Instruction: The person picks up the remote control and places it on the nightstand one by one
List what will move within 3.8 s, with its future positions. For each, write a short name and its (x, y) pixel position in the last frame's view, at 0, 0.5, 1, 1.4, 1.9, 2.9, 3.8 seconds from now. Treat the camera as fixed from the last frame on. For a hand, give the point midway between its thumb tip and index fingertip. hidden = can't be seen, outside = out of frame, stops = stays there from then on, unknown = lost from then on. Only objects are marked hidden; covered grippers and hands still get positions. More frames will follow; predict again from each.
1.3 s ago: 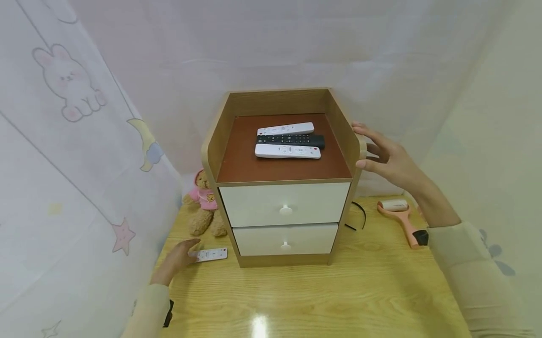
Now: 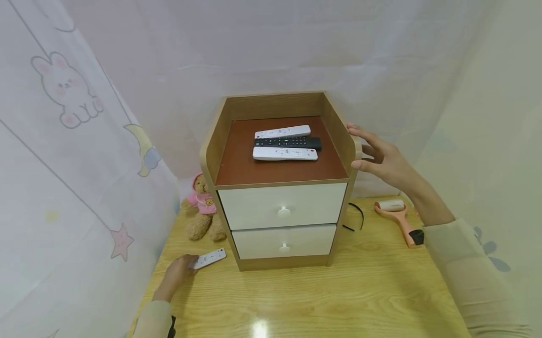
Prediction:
white remote control: (206, 260) (202, 253) (199, 237) (190, 218) (178, 196) (160, 147) (224, 126)
left hand: (190, 265) (184, 260) (181, 247) (172, 230) (160, 209) (140, 163) (200, 133)

